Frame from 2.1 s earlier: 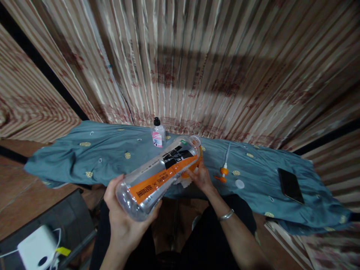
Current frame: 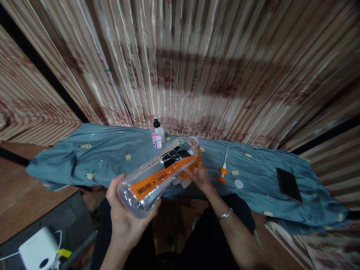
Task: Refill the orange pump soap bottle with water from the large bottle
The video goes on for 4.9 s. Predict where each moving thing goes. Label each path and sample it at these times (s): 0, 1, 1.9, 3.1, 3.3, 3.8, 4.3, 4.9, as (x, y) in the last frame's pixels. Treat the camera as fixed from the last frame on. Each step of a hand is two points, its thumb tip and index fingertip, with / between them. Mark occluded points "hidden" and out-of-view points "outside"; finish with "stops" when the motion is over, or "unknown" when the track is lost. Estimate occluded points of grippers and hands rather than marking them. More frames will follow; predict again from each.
left hand: (156, 198)/(121, 177) (152, 192)/(119, 174) (150, 197)/(119, 175) (154, 195)/(119, 176) (153, 197)/(119, 177) (155, 196)/(120, 176) (152, 199)/(119, 178) (154, 197)/(119, 177)

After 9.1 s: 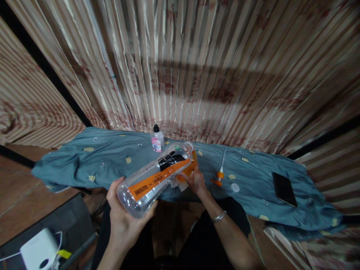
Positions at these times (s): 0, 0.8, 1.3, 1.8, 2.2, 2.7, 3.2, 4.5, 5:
right hand: (178, 170)/(187, 161) (179, 173)/(186, 162) (179, 172)/(186, 162) (179, 172)/(186, 162) (179, 172)/(186, 162) (178, 172)/(187, 160) (178, 171)/(191, 154) (179, 167)/(188, 150) (180, 167)/(189, 150)

